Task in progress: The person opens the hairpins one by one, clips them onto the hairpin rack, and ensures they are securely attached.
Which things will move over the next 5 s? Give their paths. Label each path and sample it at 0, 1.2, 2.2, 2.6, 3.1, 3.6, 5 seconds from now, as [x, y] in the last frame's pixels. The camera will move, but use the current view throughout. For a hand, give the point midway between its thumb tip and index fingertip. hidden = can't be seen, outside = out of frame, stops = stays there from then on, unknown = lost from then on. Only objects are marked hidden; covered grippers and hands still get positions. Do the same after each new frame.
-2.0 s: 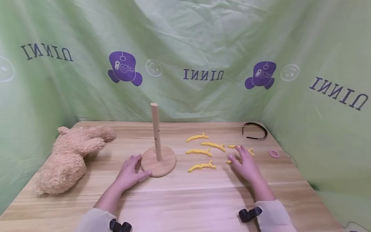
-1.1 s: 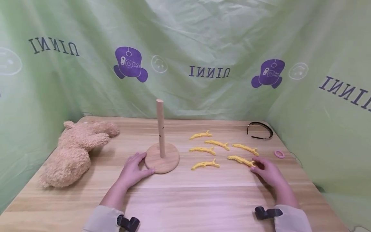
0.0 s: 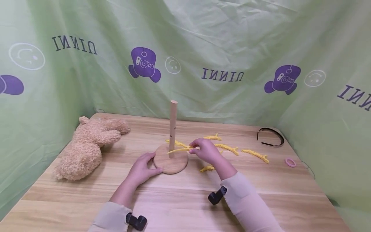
yellow hair clip: [256, 154] [256, 154] [256, 154] [256, 154] [256, 154] [249, 145] [181, 142]
right hand: [190, 150] [186, 149] [252, 151] [264, 156] [265, 158] [257, 152] [189, 145]

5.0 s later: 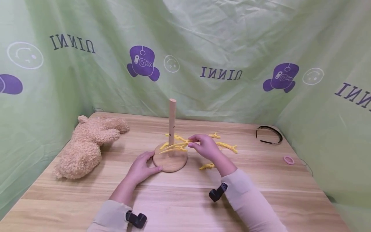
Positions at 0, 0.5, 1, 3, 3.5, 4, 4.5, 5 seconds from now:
yellow hair clip: [227, 146] [227, 146] [227, 146] [227, 146] [226, 146] [221, 139] [204, 136] [187, 137]
right hand: [188, 143] [182, 144] [182, 145] [235, 147] [235, 148] [231, 143] [215, 140] [195, 139]

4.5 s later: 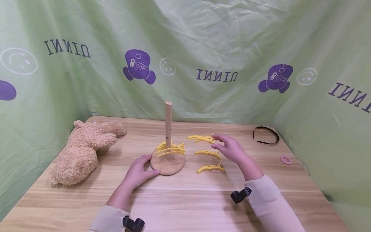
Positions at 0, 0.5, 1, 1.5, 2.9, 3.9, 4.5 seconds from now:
yellow hair clip: [201, 138] [184, 140] [173, 140] [172, 142] stops
right hand: [212, 141] [192, 141] [181, 142] [180, 144] [212, 155] [219, 167] [219, 163]

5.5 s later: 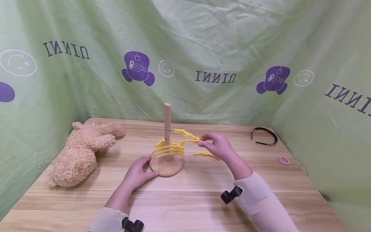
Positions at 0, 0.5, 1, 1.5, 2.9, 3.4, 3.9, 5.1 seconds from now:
yellow hair clip: [187, 137] [173, 138] [171, 139] stops
yellow hair clip: [206, 154] [206, 154] [206, 154] [206, 154] [206, 154] [208, 152] [210, 151] [188, 132]
right hand: [199, 143] [183, 141] [180, 142] [180, 142] [215, 153] [217, 155] [219, 154] [202, 135]

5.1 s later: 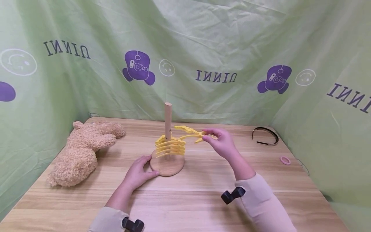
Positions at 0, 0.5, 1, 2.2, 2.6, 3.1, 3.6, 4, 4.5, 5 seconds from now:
yellow hair clip: [189, 132] [174, 133] [172, 134] stops
yellow hair clip: [200, 140] [200, 140] [200, 140] [200, 140] [200, 140] [205, 135] [204, 135] [203, 135] [206, 133] [202, 120]
right hand: [203, 135] [185, 135] [183, 136] [198, 133] [211, 133] [211, 136] [212, 139] [212, 141] [214, 139] [213, 133]

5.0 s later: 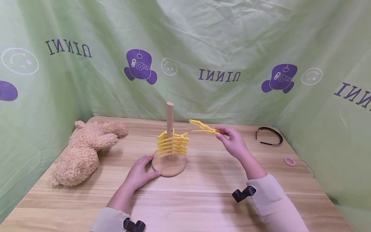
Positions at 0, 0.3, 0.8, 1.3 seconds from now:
yellow hair clip: [204, 128] [189, 129] [172, 131] hidden
right hand: [216, 133] [203, 133] [187, 133] unknown

